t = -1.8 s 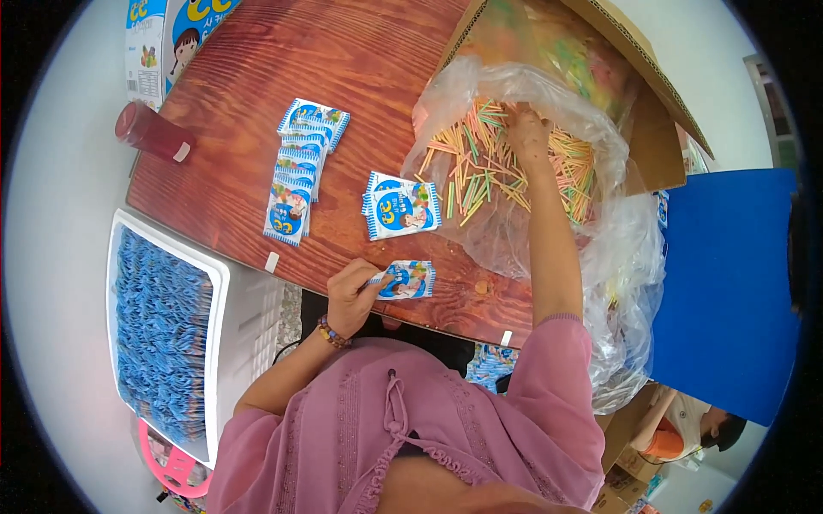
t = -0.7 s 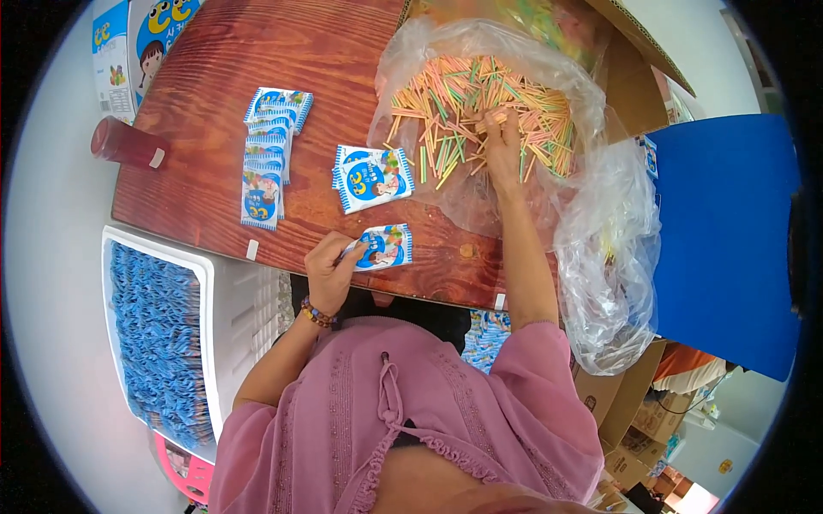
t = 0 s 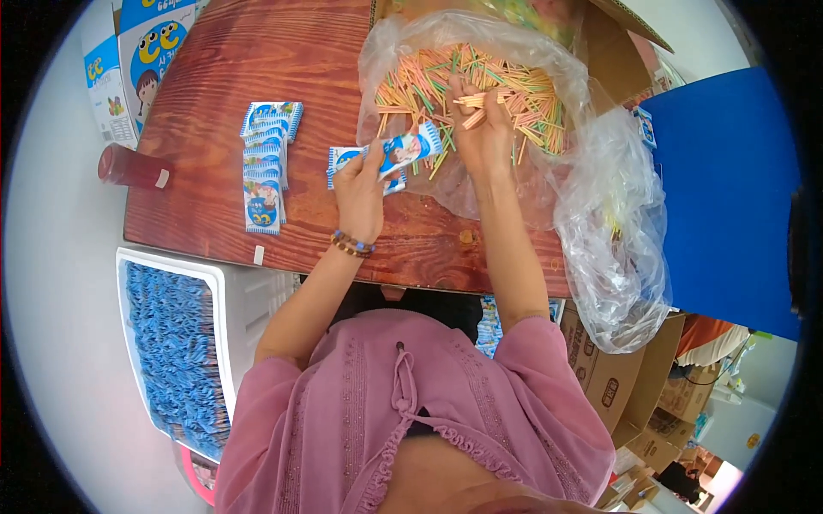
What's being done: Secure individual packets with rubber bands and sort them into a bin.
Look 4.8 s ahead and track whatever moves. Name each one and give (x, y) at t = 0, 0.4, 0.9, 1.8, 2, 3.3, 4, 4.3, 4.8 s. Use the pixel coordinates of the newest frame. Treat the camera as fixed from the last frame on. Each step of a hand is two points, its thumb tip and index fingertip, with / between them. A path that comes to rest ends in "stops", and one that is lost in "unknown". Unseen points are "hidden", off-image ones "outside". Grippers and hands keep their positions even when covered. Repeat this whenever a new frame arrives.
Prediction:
blue and white candy packet: (405, 150) (404, 149) (403, 145) (384, 145) (380, 135) (263, 218) stops
bunch of yellow and orange candy sticks: (473, 108) (462, 113) (461, 121) (414, 131) hidden hidden hidden hidden hidden
left hand: (372, 148)/(386, 156) (370, 150)/(385, 153) (369, 148)/(386, 151) (363, 142)/(382, 136) (362, 138)/(379, 125) (271, 231)/(245, 215) (352, 180)/(336, 159) (344, 179)/(331, 160) (333, 174)/(349, 172)
right hand: (495, 90)/(478, 90) (486, 97)/(469, 95) (481, 109)/(467, 101) (445, 105)/(411, 89) (420, 126)/(409, 94) (274, 202)/(289, 207) (394, 152)/(396, 146) (392, 162)/(390, 161) (391, 180)/(386, 179)

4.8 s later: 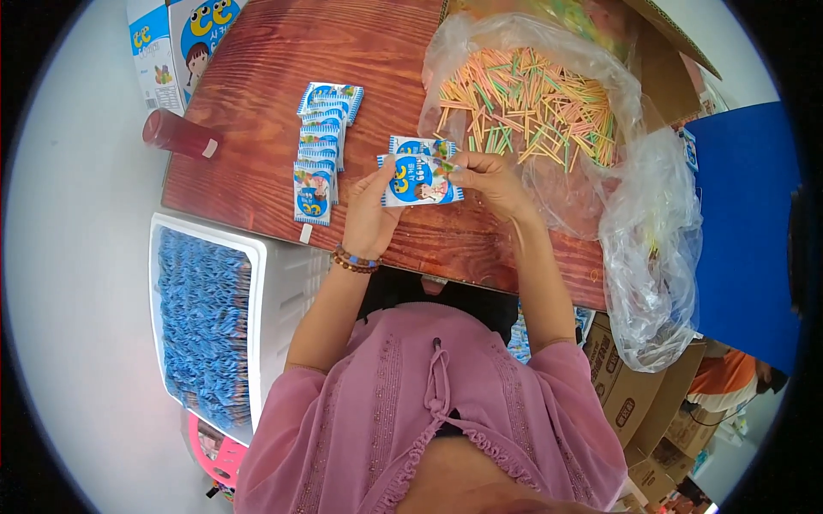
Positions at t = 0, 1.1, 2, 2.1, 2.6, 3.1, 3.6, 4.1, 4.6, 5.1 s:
blue and white candy packet: (420, 180) (427, 182) (425, 202) (430, 226) (434, 231) (438, 237) (435, 236) (434, 236) (427, 214) (469, 143)
bunch of green and yellow candy sticks: hidden hidden hidden hidden hidden hidden (531, 101) (537, 110) (560, 101) (538, 129)
left hand: (391, 162)/(407, 162) (402, 168)/(410, 168) (397, 197)/(406, 202) (404, 215)/(407, 224) unknown
right hand: (448, 173)/(443, 172) (455, 177)/(447, 170) (513, 139)/(506, 135) (541, 110)/(536, 109) (511, 80)/(528, 82) (532, 86)/(539, 84) (532, 102)/(533, 94) (532, 110)/(536, 102) (558, 104)/(549, 100) (554, 123)/(534, 99)

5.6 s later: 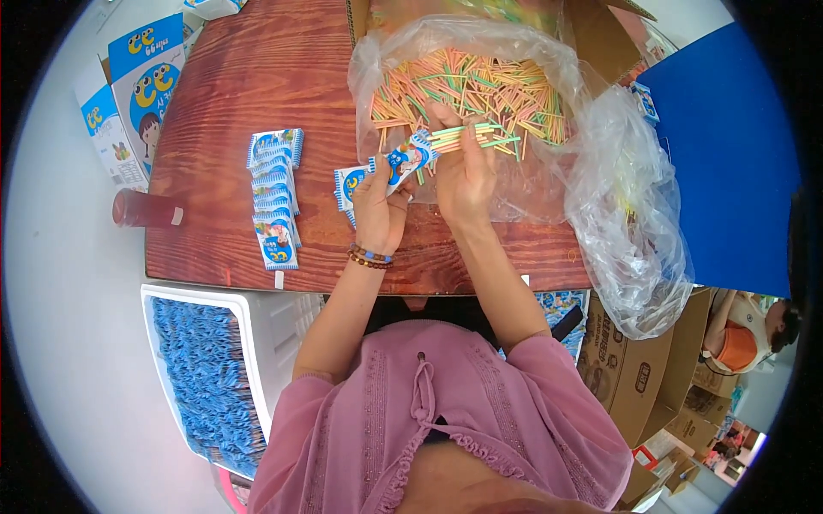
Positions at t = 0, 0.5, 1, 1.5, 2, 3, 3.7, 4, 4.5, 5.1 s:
blue and white candy packet: (405, 159) (401, 163) (400, 163) (405, 162) (410, 166) (402, 140) (361, 180) (302, 235) (282, 247) (278, 251)
blue and white candy packet: (352, 186) (352, 186) (352, 186) (352, 186) (352, 186) (352, 186) (352, 186) (352, 186) (352, 186) (369, 185)
left hand: (378, 159)/(395, 159) (376, 158)/(394, 162) (374, 159)/(392, 163) (377, 160)/(396, 161) (382, 161)/(399, 160) (380, 152)/(392, 134) (357, 189)/(359, 178) (309, 244)/(302, 235) (304, 257)/(264, 244) (351, 205)/(323, 180)
right hand: (474, 129)/(461, 114) (466, 129)/(454, 115) (459, 136)/(448, 125) (468, 131)/(460, 120) (460, 139)/(450, 127) (464, 121)/(444, 106) (377, 158)/(376, 164) (315, 211)/(332, 226) (352, 172)/(357, 168) (391, 176)/(393, 155)

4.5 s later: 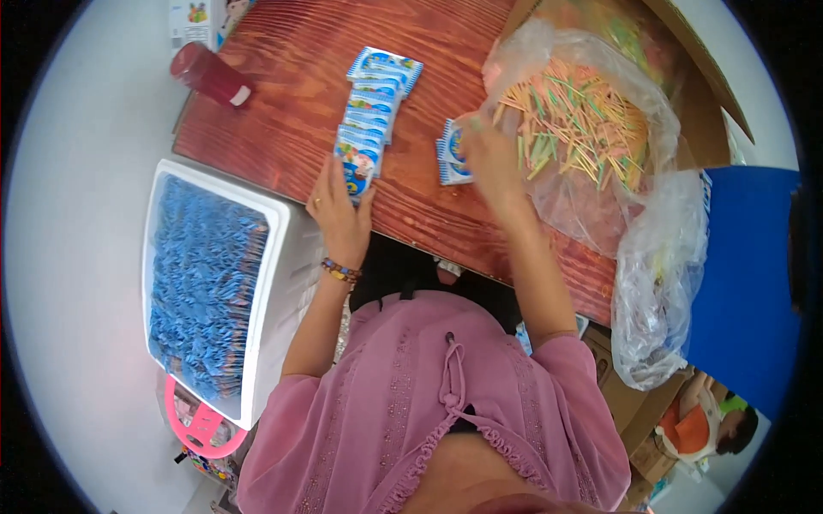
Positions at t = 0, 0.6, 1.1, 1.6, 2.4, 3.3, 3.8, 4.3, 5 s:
blue and white candy packet: (457, 149) (481, 149) (479, 140) (492, 148) (506, 167) (498, 160) (508, 167) (485, 232) (489, 231)
left hand: (373, 189)/(338, 159) (451, 160)/(434, 122) (452, 133)/(442, 126) (462, 128)/(469, 129) (469, 149)/(482, 148) (461, 149)/(471, 153) (459, 158)/(474, 162) (456, 222)/(458, 227) (466, 226)/(464, 229)
right hand: (465, 129)/(466, 128) (493, 150)/(502, 132) (498, 142)/(497, 136) (508, 150)/(500, 143) (515, 164)/(508, 155) (526, 192)/(527, 164) (530, 182)/(524, 173) (542, 87)/(554, 85) (550, 88)/(555, 88)

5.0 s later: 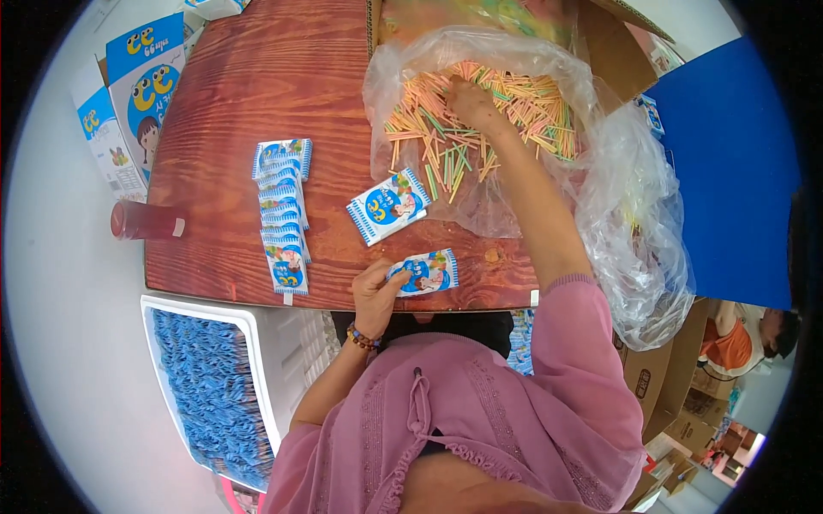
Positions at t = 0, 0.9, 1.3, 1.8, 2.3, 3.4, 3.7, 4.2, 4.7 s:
blue and white candy packet: (424, 272) (419, 270) (410, 246) (419, 184) (411, 189) (311, 252) (291, 267) (296, 249) hidden
batch of blue and white candy packets: (282, 216) (282, 216) (282, 216) (282, 216) (282, 216) (282, 216) (282, 216) (289, 209) (282, 266)
bunch of pink candy sticks: hidden (491, 138) (518, 129) (489, 156) (458, 163) hidden hidden hidden hidden
left hand: (406, 273)/(407, 276) (400, 270)/(400, 272) (386, 241)/(396, 236) (390, 186)/(404, 181) (381, 188)/(391, 179) (307, 262)/(301, 247) (313, 275)/(256, 267) (320, 247)/(255, 242) (319, 262)/(258, 265)
right hand: (447, 94)/(454, 90) (488, 137)/(487, 128) (509, 129)/(500, 124) (501, 142)/(484, 133) (455, 163)/(435, 143) (320, 237)/(319, 239) (295, 248)/(299, 246) (282, 159)/(297, 143) (280, 238)/(276, 232)

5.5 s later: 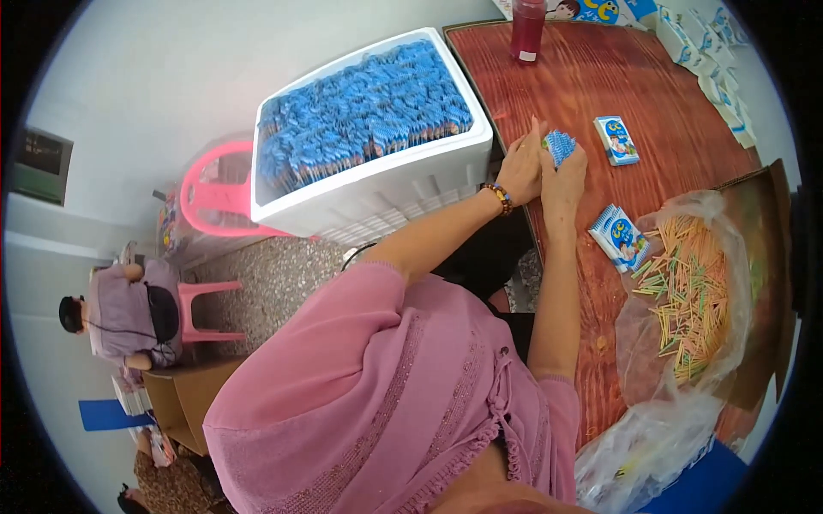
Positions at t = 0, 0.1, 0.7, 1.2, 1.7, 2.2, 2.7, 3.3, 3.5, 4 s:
batch of blue and white candy packets: (557, 148) (552, 144) (525, 126) (278, 168) (284, 173) (288, 180) (286, 181) (284, 172) (284, 172) hidden
left hand: (552, 169)/(533, 119) (546, 163)/(524, 115) (513, 152)/(503, 119) (287, 192)/(272, 176) (290, 194)/(278, 182) (293, 195)/(281, 185) (290, 196)/(282, 195) (283, 183)/(269, 185) (287, 184)/(273, 185) (278, 182)/(268, 181)
right hand: (544, 151)/(568, 141) (541, 146)/(565, 138) (521, 119)/(545, 113) (275, 171)/(299, 153) (283, 179)/(303, 168) (295, 179)/(298, 172) (295, 186)/(296, 168) (305, 209)/(299, 216) (308, 207)/(301, 211) (310, 191)/(307, 194)

